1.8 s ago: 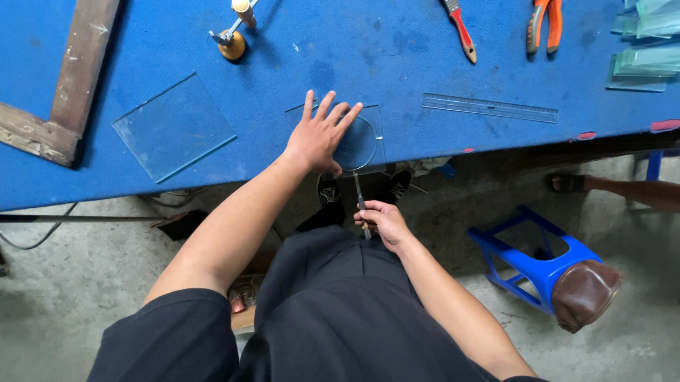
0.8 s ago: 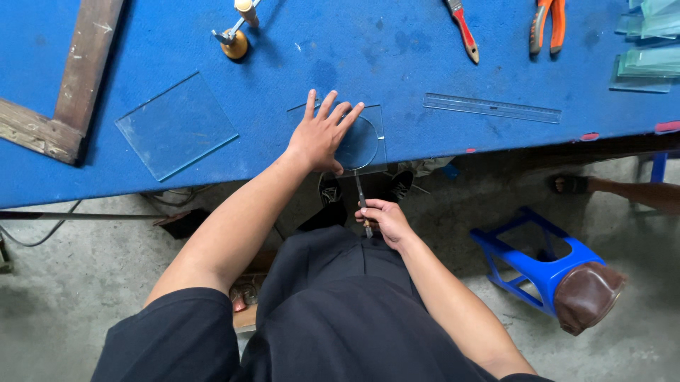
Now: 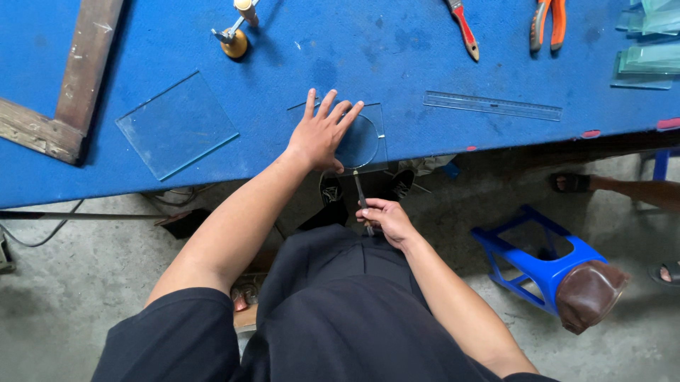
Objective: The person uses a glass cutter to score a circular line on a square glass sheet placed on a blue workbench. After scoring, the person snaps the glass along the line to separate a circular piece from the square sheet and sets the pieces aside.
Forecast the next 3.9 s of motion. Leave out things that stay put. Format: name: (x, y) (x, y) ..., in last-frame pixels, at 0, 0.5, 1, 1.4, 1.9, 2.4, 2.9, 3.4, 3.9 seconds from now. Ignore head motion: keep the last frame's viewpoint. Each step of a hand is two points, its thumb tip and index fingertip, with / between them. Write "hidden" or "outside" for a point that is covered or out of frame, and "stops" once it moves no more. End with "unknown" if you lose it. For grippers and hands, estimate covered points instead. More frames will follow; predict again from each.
pen-style glass cutter: (362, 202) (362, 201) (361, 201) (364, 201) (363, 200) (374, 205) (378, 201) (371, 205) (365, 203)
curved glass corner offcut: (374, 111) (374, 111) (374, 111) (374, 111) (375, 112) (376, 111) (376, 111) (382, 124) (377, 148)
curved glass corner offcut: (380, 163) (380, 163) (380, 163) (380, 163) (380, 162) (366, 160) (369, 159) hidden hidden
left hand: (339, 176)/(362, 103) (339, 174)/(361, 104) (339, 175)/(359, 104) (339, 175)/(360, 104) (347, 189)/(366, 113) (310, 157)/(343, 92) (385, 157)/(345, 102) (371, 177)/(370, 99) (347, 189)/(342, 121)
right hand: (361, 213)/(359, 202) (362, 211)/(360, 200) (361, 211)/(358, 201) (363, 208)/(360, 200) (362, 209)/(359, 202) (374, 215)/(371, 206) (378, 210)/(377, 202) (371, 213)/(370, 205) (364, 211)/(362, 202)

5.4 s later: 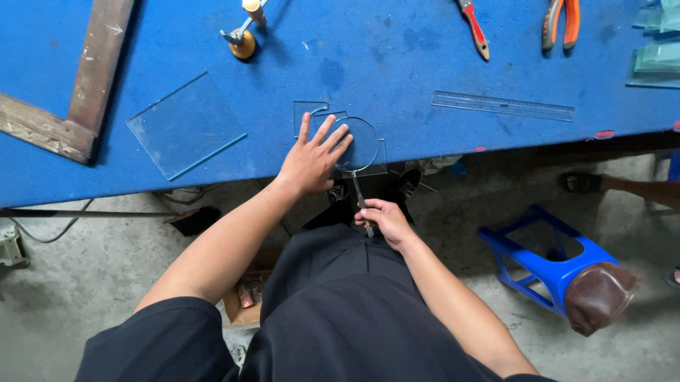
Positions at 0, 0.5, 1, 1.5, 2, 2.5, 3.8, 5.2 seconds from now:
pen-style glass cutter: (361, 204) (360, 205) (361, 203) (370, 204) (365, 203) (367, 202) (382, 207) (374, 93)
round glass disc: (351, 144) (351, 144) (351, 144) (345, 129) (352, 115) stops
curved glass corner offcut: (379, 167) (379, 167) (379, 167) (358, 163) (357, 162) (355, 165) (387, 74) (387, 74)
curved glass corner offcut: (333, 174) (328, 166) (323, 157) (317, 146) (318, 139) (319, 131) stops
curved glass corner offcut: (333, 118) (333, 118) (333, 118) (337, 92) (337, 92) (337, 92) (308, 49) (346, 101)
left hand: (329, 184)/(351, 138) (329, 183)/(350, 138) (327, 183)/(350, 138) (309, 154)/(346, 119) (331, 173)/(353, 138) (348, 167)/(347, 161) (352, 83)/(349, 57) (318, 113)/(318, 104)
right hand: (360, 213)/(358, 203) (359, 213)/(356, 203) (361, 212)/(360, 201) (369, 212)/(366, 204) (364, 210)/(361, 202) (364, 205)/(361, 198) (382, 217)/(379, 210) (366, 100)/(368, 86)

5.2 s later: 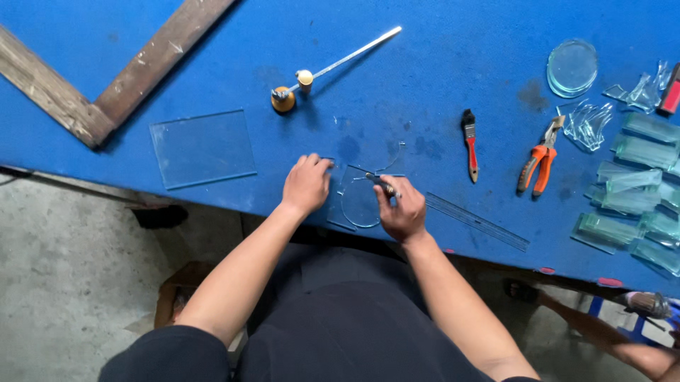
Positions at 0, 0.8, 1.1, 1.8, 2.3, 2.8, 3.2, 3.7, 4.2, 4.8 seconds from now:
pen-style glass cutter: (382, 185) (345, 213) (373, 185) (402, 190) (387, 187) (356, 195) (357, 194) (428, 180) (462, 164) (462, 164)
curved glass corner offcut: (354, 174) (354, 174) (354, 174) (354, 174) (354, 174) (354, 174) (354, 174) (354, 175) (343, 162) (343, 162)
left hand: (327, 176)/(330, 168) (340, 159)/(345, 157) (334, 155)/(337, 151) (351, 198)/(347, 163) (330, 161)/(336, 155) (327, 156)/(334, 150) (336, 165)/(343, 162) (348, 185)/(345, 165) (317, 154)/(319, 134) (312, 173)/(303, 148)
right hand: (374, 188)/(379, 178) (337, 208)/(340, 200) (365, 182)/(370, 176) (393, 191)/(397, 186) (381, 189)/(383, 179) (349, 196)/(353, 188) (350, 196)/(353, 190) (421, 181)/(423, 170) (381, 209)/(386, 182) (386, 168)/(410, 162)

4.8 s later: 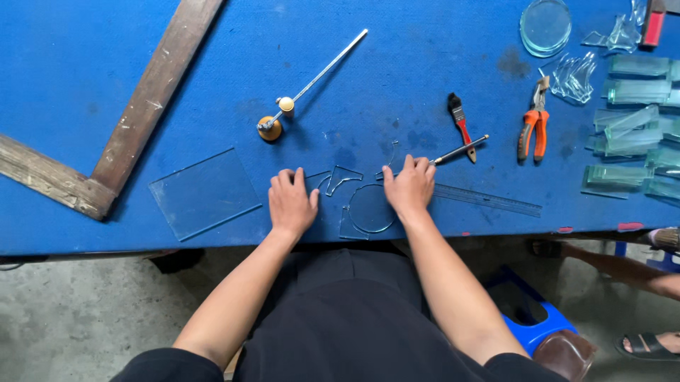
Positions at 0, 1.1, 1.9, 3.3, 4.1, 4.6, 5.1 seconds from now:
curved glass corner offcut: (317, 181) (342, 179) (347, 190) (330, 185) (484, 180) (618, 105) (645, 71)
curved glass corner offcut: (393, 167) (418, 208) (357, 188) (331, 184) (473, 180) (594, 110) (615, 76)
curved glass corner offcut: (347, 231) (347, 231) (347, 231) (342, 228) (470, 187) (589, 113) (611, 80)
curved glass corner offcut: (342, 176) (351, 176) (349, 188) (329, 188) (470, 183) (592, 110) (615, 77)
left hand: (315, 193)/(301, 172) (342, 185)/(339, 165) (349, 184)/(349, 179) (331, 181)/(327, 178) (480, 178)/(470, 172) (597, 106)/(589, 103) (624, 75)/(607, 58)
right hand: (385, 171)/(407, 159) (421, 206)/(432, 197) (361, 196)/(373, 182) (351, 237)/(350, 226) (477, 181)/(483, 187) (585, 203)/(587, 202) (594, 220)/(598, 219)

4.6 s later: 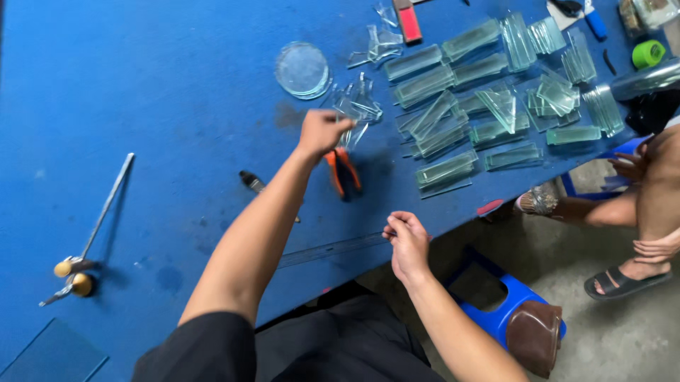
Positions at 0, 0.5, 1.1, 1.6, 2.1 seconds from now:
round glass disc: (213, 316) (213, 316) (213, 316) (232, 306) (241, 298)
curved glass corner offcut: (352, 127) (353, 88) hidden hidden hidden
curved glass corner offcut: (354, 127) (354, 88) hidden hidden hidden
curved glass corner offcut: (353, 132) (354, 92) hidden hidden hidden
curved glass corner offcut: (351, 129) (352, 91) hidden hidden hidden
left hand: (353, 123)/(349, 121) (362, 83)/(338, 76) (162, 286)/(154, 276) (203, 343)/(175, 318) (207, 303)/(207, 300)
right hand: (389, 218)/(393, 215) (413, 224)/(415, 222) (298, 285)/(292, 274) (234, 332)/(256, 292) (241, 298)/(247, 281)

